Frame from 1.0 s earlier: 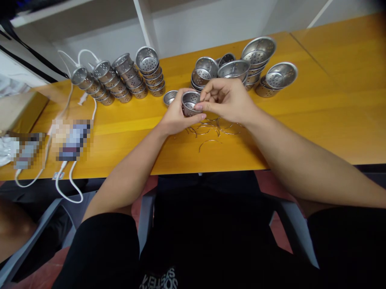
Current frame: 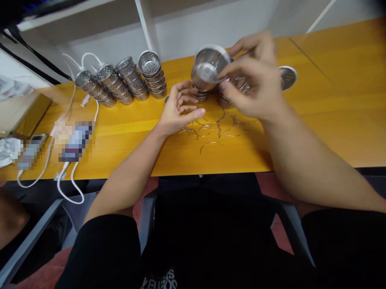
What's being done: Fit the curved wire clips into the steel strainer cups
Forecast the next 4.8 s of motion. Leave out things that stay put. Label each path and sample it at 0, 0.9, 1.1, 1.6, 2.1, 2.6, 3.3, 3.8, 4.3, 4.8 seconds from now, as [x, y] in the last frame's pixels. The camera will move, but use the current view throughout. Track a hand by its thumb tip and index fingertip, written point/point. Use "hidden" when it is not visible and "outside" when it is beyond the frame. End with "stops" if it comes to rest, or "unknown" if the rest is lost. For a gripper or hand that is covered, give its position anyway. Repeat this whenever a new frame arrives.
steel strainer cup: [209, 67] [261, 47] stops
steel strainer cup: [167, 100] [167, 100] [167, 100] [167, 100] [175, 101] [193, 103] [195, 103] [189, 103] stops
left hand: [201, 109]/[190, 85] [195, 103]/[188, 88] [195, 104]/[189, 89] [185, 95]/[173, 82] [180, 109]/[167, 90] [195, 118]/[188, 93] [198, 117]/[191, 94] [197, 119]/[186, 95] [197, 117]/[185, 93] [196, 116]/[185, 89]
right hand: [218, 84]/[216, 80] [265, 62]/[262, 48] [263, 65]/[261, 48] [273, 50]/[274, 28] [198, 119]/[199, 117] [209, 125]/[206, 126] [216, 122]/[213, 126] [213, 127]/[213, 127] [211, 125]/[211, 126] [216, 126]/[217, 127]

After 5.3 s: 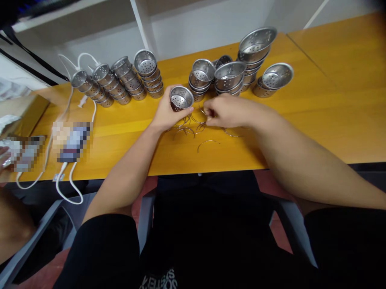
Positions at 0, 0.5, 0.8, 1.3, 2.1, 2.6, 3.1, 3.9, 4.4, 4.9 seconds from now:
steel strainer cup: [181, 99] [177, 94] [176, 93] [177, 96] [178, 99] [181, 96] [188, 101] [190, 102] stops
curved wire clip: [203, 114] [198, 99] [197, 100] [199, 91] [206, 82] [207, 81] [197, 90] [195, 93] [195, 103] [194, 103]
left hand: [191, 112]/[181, 87] [187, 104]/[176, 84] [187, 107]/[175, 84] [188, 114]/[176, 86] [190, 115]/[180, 89] [188, 111]/[180, 84] [198, 116]/[187, 89] [200, 119]/[190, 91] [197, 115]/[194, 96] [198, 117]/[193, 95]
right hand: [208, 121]/[206, 121] [205, 102]/[196, 102] [206, 104]/[201, 103] [194, 102]/[198, 98] [196, 91]/[204, 86] [198, 89]/[202, 84] [189, 98]/[196, 97] [188, 100]/[194, 99] [193, 110]/[197, 105] [190, 112]/[200, 106]

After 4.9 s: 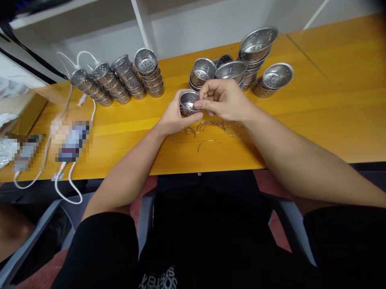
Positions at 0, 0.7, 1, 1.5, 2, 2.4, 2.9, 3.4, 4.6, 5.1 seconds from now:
steel strainer cup: [190, 103] [190, 102] [185, 98] [191, 105] [199, 102] [203, 98] stops
steel strainer cup: [145, 62] [145, 62] [145, 62] [145, 62] [145, 62] [145, 62] [145, 62] [145, 61] [164, 67] [186, 95]
left hand: [198, 117]/[194, 94] [198, 115]/[194, 92] [194, 112]/[188, 89] [193, 120]/[186, 85] [194, 113]/[187, 88] [192, 112]/[187, 89] [193, 112]/[187, 90] [167, 89]/[159, 66] [165, 84]/[157, 85] [190, 112]/[182, 85]
right hand: [192, 111]/[201, 105] [191, 110]/[197, 105] [193, 108]/[190, 105] [191, 114]/[193, 115] [198, 111]/[199, 114] [199, 105]/[200, 108] [196, 108]/[195, 104] [194, 98]/[194, 97] [214, 100]/[215, 101] [222, 119]/[227, 121]

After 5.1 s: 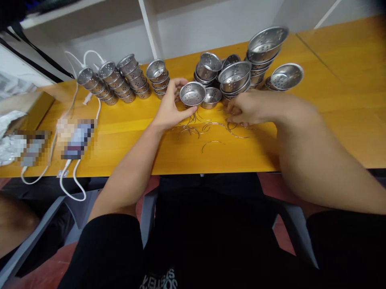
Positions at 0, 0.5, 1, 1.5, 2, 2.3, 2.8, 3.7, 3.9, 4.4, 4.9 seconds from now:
steel strainer cup: [192, 95] [190, 95] [189, 93] [189, 94] [190, 94] [190, 95] [191, 95] [191, 95] [190, 94] [187, 95] [182, 94]
curved wire clip: hidden hidden hidden hidden hidden hidden hidden hidden [206, 125] [204, 114] [201, 105]
right hand: [227, 120]/[232, 121] [226, 125]/[230, 123] [215, 125]/[219, 123] [211, 125]/[207, 126] [212, 126]/[212, 129] [210, 128]/[210, 128] [215, 131]/[214, 132] [213, 132]/[213, 130] [213, 129]/[215, 130] [211, 121]/[207, 119] [203, 105]/[195, 104]

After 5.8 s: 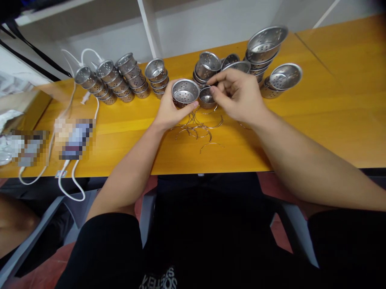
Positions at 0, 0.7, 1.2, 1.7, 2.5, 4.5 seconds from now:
steel strainer cup: [185, 93] [197, 102] [198, 104] [195, 103] [196, 103] hidden
curved wire clip: [206, 86] [204, 90] [204, 96] [203, 104] [202, 103] hidden
left hand: [194, 106]/[185, 78] [208, 119]/[197, 88] [212, 120]/[199, 91] [207, 117]/[200, 91] [204, 114]/[199, 91] [199, 111]/[197, 96]
right hand: [202, 87]/[203, 84] [201, 89]/[199, 89] [197, 95]/[198, 95] [200, 115]/[207, 102] [194, 114]/[206, 105] unknown

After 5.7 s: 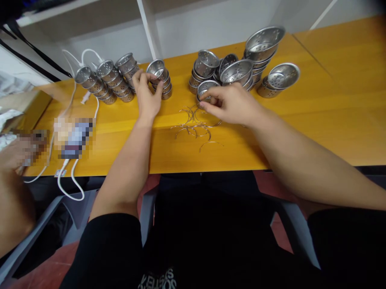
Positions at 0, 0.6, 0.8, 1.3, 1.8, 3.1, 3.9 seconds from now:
steel strainer cup: [156, 71] [163, 70] [181, 83] [183, 88] [183, 90] [195, 97] [202, 102]
curved wire clip: hidden hidden hidden [202, 125] [201, 108] [204, 86] [204, 93]
left hand: [159, 85]/[153, 79] [173, 86]/[152, 67] [189, 98]/[172, 70] [192, 103]/[179, 78] [193, 105]/[182, 80] [203, 117]/[192, 86] [208, 118]/[198, 89]
right hand: [202, 105]/[198, 105] [216, 128]/[215, 128] [219, 130]/[216, 132] [210, 133]/[213, 130] [204, 114]/[204, 110] [198, 89]/[198, 91] [194, 94]/[198, 94]

